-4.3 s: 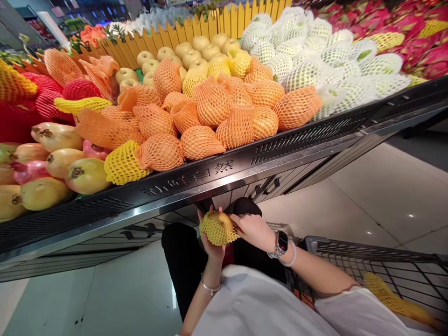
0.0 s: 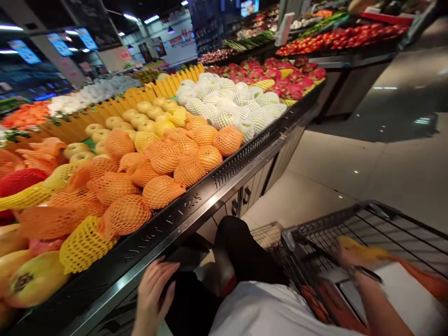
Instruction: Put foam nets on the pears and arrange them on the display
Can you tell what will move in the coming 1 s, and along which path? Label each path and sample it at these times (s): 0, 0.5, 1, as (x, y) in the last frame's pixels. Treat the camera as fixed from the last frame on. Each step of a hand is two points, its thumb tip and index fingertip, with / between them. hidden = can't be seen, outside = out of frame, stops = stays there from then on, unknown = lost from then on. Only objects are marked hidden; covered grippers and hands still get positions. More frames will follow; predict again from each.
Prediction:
left hand: (172, 280)/(181, 265) (222, 281)/(226, 279) (211, 274)/(212, 268)

